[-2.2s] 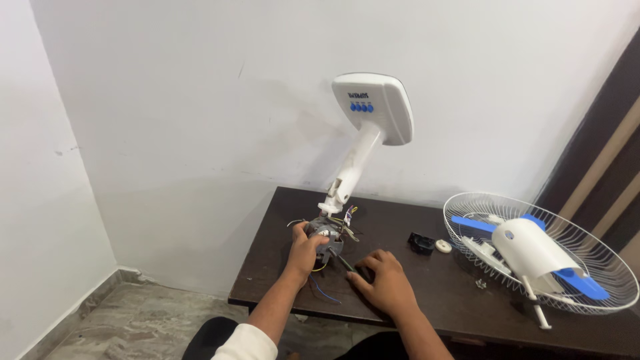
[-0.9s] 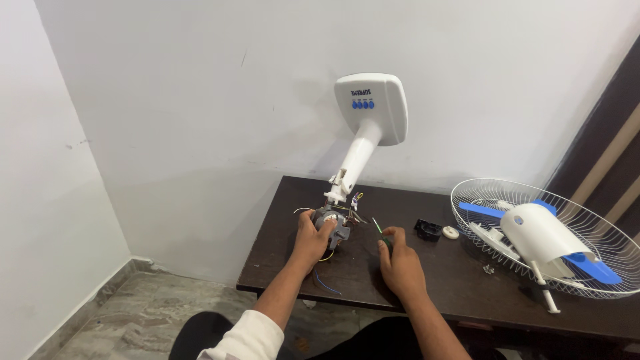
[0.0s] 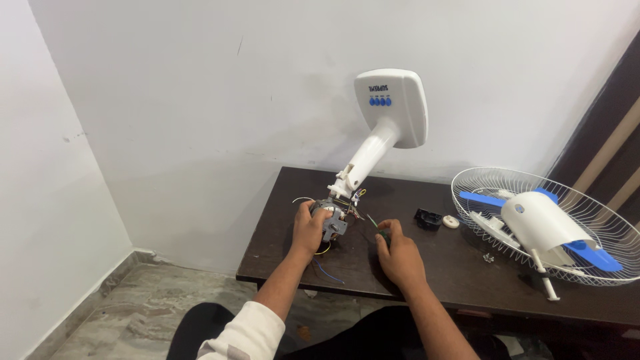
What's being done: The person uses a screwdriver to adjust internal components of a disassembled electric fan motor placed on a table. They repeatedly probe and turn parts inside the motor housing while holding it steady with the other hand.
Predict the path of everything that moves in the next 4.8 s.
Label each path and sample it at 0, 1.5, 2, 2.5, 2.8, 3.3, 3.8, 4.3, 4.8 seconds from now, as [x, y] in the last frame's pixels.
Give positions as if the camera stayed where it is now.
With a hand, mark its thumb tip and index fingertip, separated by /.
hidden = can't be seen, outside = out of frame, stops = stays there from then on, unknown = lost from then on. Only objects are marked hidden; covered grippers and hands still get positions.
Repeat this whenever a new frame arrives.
white fan stand with exposed motor: [366, 158] [357, 157] [370, 179] [370, 180] [372, 180] [371, 182] [375, 178] [370, 175] [369, 176]
green-handled screwdriver: [380, 230] [380, 228] [380, 232] [372, 239] [357, 249] stops
left hand: [328, 211]/[319, 205] [333, 209]/[316, 205] [336, 211]/[318, 208] [340, 212]/[319, 190] [341, 214]/[323, 196] [337, 215]/[322, 203] [333, 253]/[316, 202] [330, 244]/[312, 197] [331, 244]/[314, 196]
right hand: [378, 236]/[384, 227] [378, 235]/[383, 225] [379, 237]/[384, 227] [375, 241]/[371, 236] [357, 253]/[354, 246] [361, 250]/[361, 252] [357, 256]/[358, 250] [358, 249]/[360, 245] [357, 248]/[356, 244]

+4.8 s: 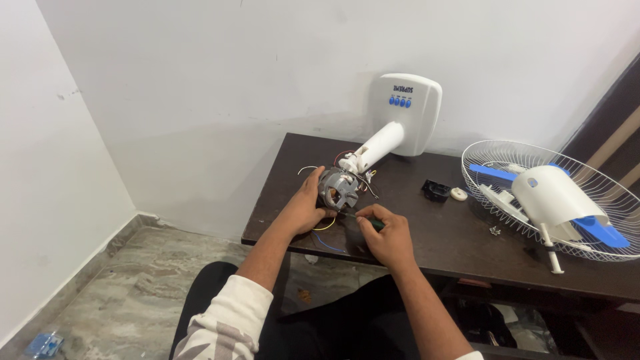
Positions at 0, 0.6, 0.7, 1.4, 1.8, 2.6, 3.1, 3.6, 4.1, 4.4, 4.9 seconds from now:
left hand: [335, 215]/[319, 166] [333, 215]/[319, 168] [333, 216]/[321, 169] [335, 219]/[324, 169] [343, 210]/[320, 168] [341, 208]/[317, 169] [341, 209]/[317, 169] [337, 197]/[317, 170] stops

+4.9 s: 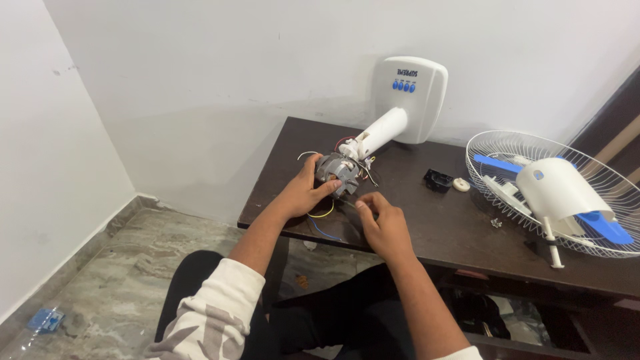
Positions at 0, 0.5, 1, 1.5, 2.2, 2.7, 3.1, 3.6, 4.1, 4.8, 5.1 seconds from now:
green-handled screwdriver: [363, 209] [364, 209] [363, 211] [362, 211] [361, 211] [365, 208] [362, 211] [363, 209] [361, 210] [362, 207] [375, 204]
left hand: [338, 183]/[318, 156] [337, 183]/[318, 155] [340, 184]/[318, 156] [339, 182]/[318, 154] [332, 201]/[317, 154] stops
right hand: [359, 208]/[361, 204] [355, 213]/[358, 205] [354, 211]/[361, 207] [352, 213]/[354, 204] [352, 210]/[357, 204] [356, 206]/[364, 199] [353, 213]/[358, 206] [353, 208]/[360, 207] [354, 212]/[358, 206] [355, 207]/[357, 198] [367, 198]/[366, 203]

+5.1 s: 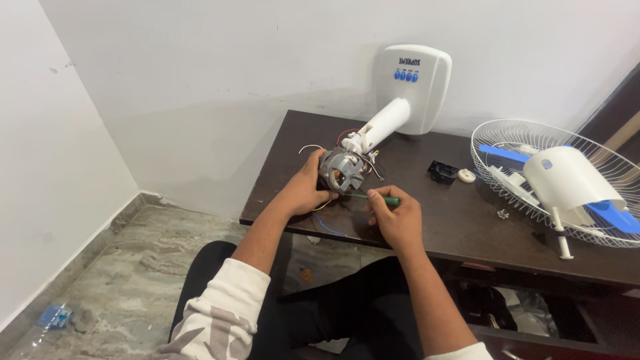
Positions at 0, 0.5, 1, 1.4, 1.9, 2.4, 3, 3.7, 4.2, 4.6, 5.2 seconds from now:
green-handled screwdriver: [378, 198] [377, 198] [381, 199] [382, 201] [381, 202] [379, 202] [379, 207] [389, 208] stops
left hand: [337, 197]/[323, 149] [335, 195]/[318, 147] [349, 203]/[322, 149] [346, 219]/[319, 151] [344, 222]/[318, 154] [334, 195]/[319, 151] [338, 199]/[320, 151] [351, 199]/[327, 154] [347, 189]/[326, 155] stops
right hand: [369, 191]/[368, 197] [369, 192]/[369, 198] [370, 188]/[373, 203] [372, 190]/[374, 205] [371, 191]/[372, 206] [369, 195]/[370, 203] [370, 203]/[372, 203] [382, 198]/[381, 209] [380, 202]/[379, 207] [376, 211]/[378, 207] [379, 205]/[385, 208]

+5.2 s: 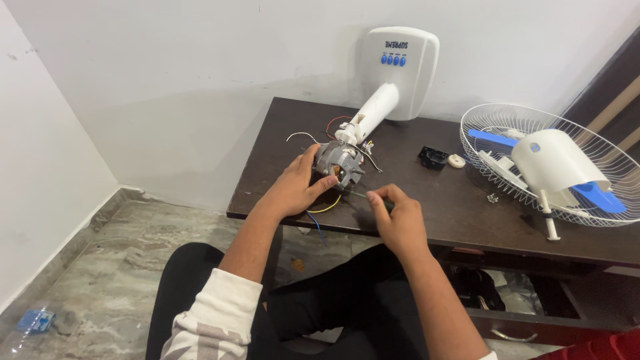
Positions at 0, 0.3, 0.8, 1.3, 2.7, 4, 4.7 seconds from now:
right hand: [369, 195]/[376, 198] [364, 202]/[369, 195] [365, 207]/[364, 200] [364, 199]/[368, 201] [365, 201]/[369, 200] [359, 205]/[367, 200] [366, 199]/[374, 197]

